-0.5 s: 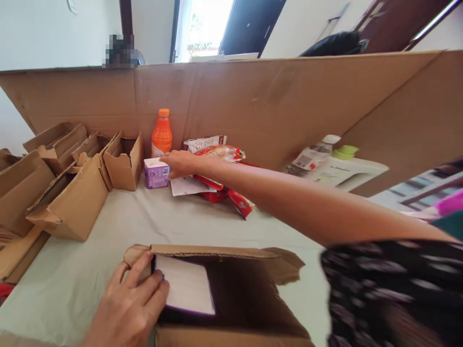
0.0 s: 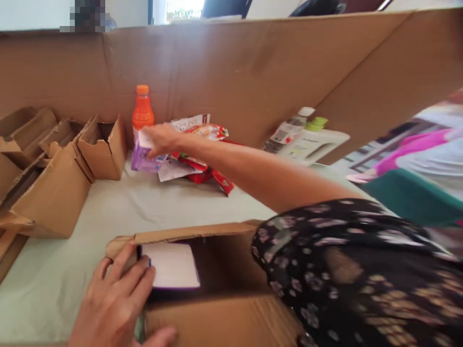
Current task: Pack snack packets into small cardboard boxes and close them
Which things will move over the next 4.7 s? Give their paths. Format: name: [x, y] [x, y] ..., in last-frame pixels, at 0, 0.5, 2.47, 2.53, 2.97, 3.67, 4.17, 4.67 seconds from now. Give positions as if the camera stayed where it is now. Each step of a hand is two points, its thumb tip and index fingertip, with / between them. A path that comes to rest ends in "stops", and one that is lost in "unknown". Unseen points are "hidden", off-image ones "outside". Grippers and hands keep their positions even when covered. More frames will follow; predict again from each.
purple tissue pack: [147, 152] hidden hidden hidden [247, 271] [249, 265] stops
long cardboard box: [210, 289] [213, 307] [213, 284] [213, 283] [198, 279] [220, 288] [211, 265] [205, 267]
left hand: [159, 309]/[157, 273] [171, 316]/[154, 278] [165, 296]/[129, 242] [166, 298]/[128, 240] [158, 298]/[121, 245] outside/[124, 274] [165, 294]/[164, 266] [169, 294]/[146, 249]

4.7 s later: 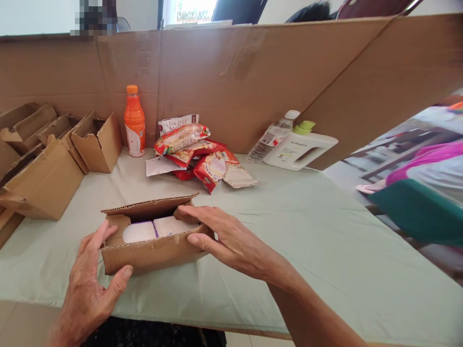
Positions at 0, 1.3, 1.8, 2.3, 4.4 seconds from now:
long cardboard box: [156, 241] [159, 239] [155, 230] [297, 236] [350, 172]
taped cardboard box: [42, 181] [42, 181] [42, 181] hidden [104, 208]
left hand: [124, 259]/[107, 221] [106, 268]/[123, 247] unknown
right hand: [188, 234]/[176, 211] [197, 266]/[181, 234] [187, 260]/[168, 229] [314, 280]/[303, 244] [220, 262]/[209, 253]

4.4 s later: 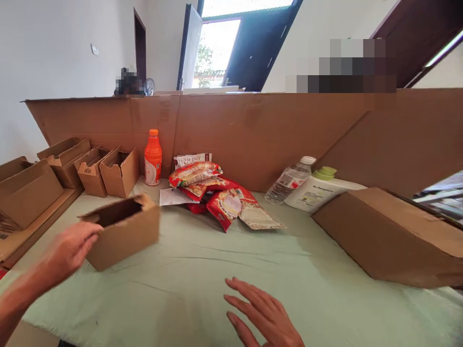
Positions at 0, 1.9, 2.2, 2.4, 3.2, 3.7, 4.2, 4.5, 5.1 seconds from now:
taped cardboard box: [122, 229] hidden hidden hidden [173, 279] [177, 284] [174, 276] [178, 276] [195, 268]
colorful snack bag: [195, 173] [195, 173] [189, 172] [190, 174] [194, 240] [197, 246] [164, 279] [185, 269] [185, 269]
right hand: [236, 312]/[222, 299] [234, 208]/[222, 209] [199, 181]/[192, 174] [195, 174]/[191, 178] [227, 244]/[222, 258] [254, 246]/[218, 244] [189, 272]/[183, 280] [202, 263]/[186, 258] [231, 246]/[213, 236]

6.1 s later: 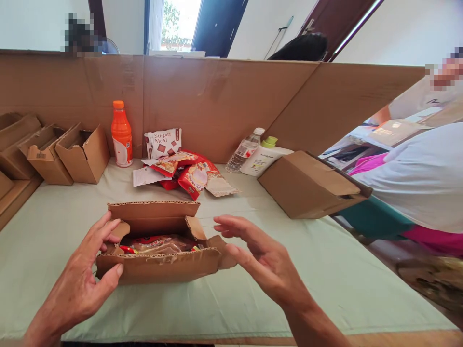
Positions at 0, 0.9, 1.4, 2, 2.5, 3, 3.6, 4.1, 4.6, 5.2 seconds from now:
taped cardboard box: [159, 246] [158, 247] [158, 245] [156, 244] [153, 241] [233, 245] [302, 190] [293, 173] [282, 186] [282, 186]
small cardboard box with torn flaps: [82, 153] [82, 153] [82, 153] [82, 153] [82, 153] [82, 153] [82, 153] [82, 153] [82, 153] [108, 212]
left hand: [114, 258]/[121, 227] [121, 251]/[124, 233] [120, 255]/[128, 239] [113, 272]/[132, 249] [112, 274]/[131, 250] [160, 257]/[191, 249] [286, 180]/[287, 170] [269, 205]/[283, 190] [108, 166]/[101, 148] [75, 227]/[84, 223]
right hand: [224, 244]/[214, 222] [205, 252]/[200, 225] [201, 261]/[186, 236] [197, 266]/[177, 243] [192, 264]/[173, 238] [267, 283]/[249, 252] [294, 203]/[303, 191] [286, 188]/[296, 180] [199, 248]/[193, 237] [194, 246]/[190, 234]

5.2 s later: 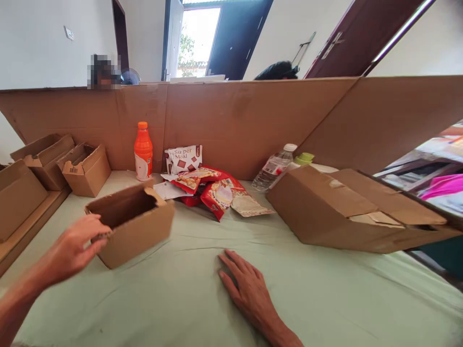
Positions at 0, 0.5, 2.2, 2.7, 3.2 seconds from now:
small cardboard box with torn flaps: [132, 224] [161, 257] [162, 262] stops
red snack bag: [197, 179] [197, 179] [267, 338] outside [366, 315]
left hand: [104, 237]/[111, 234] [117, 278]/[132, 285] unknown
right hand: [222, 271]/[216, 257] [207, 293]/[200, 267] [333, 345]/[279, 304] unknown

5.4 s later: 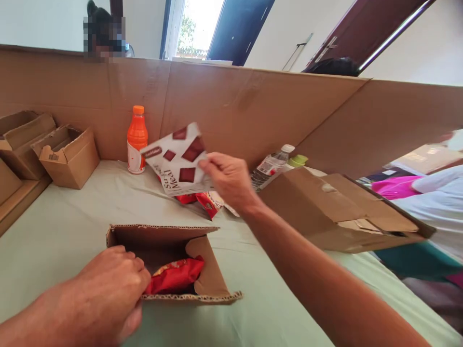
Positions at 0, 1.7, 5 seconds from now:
small cardboard box with torn flaps: [170, 262] [165, 250] [180, 258]
white Super Meal packet: [177, 161] [154, 256] [165, 256]
white Super Meal packet: [184, 152] [184, 152] [246, 185]
left hand: [131, 301]/[136, 304] [134, 294]/[142, 290] [133, 292]/[136, 292]
right hand: [199, 162]/[192, 171] [188, 261]/[192, 263] [272, 157]/[268, 155]

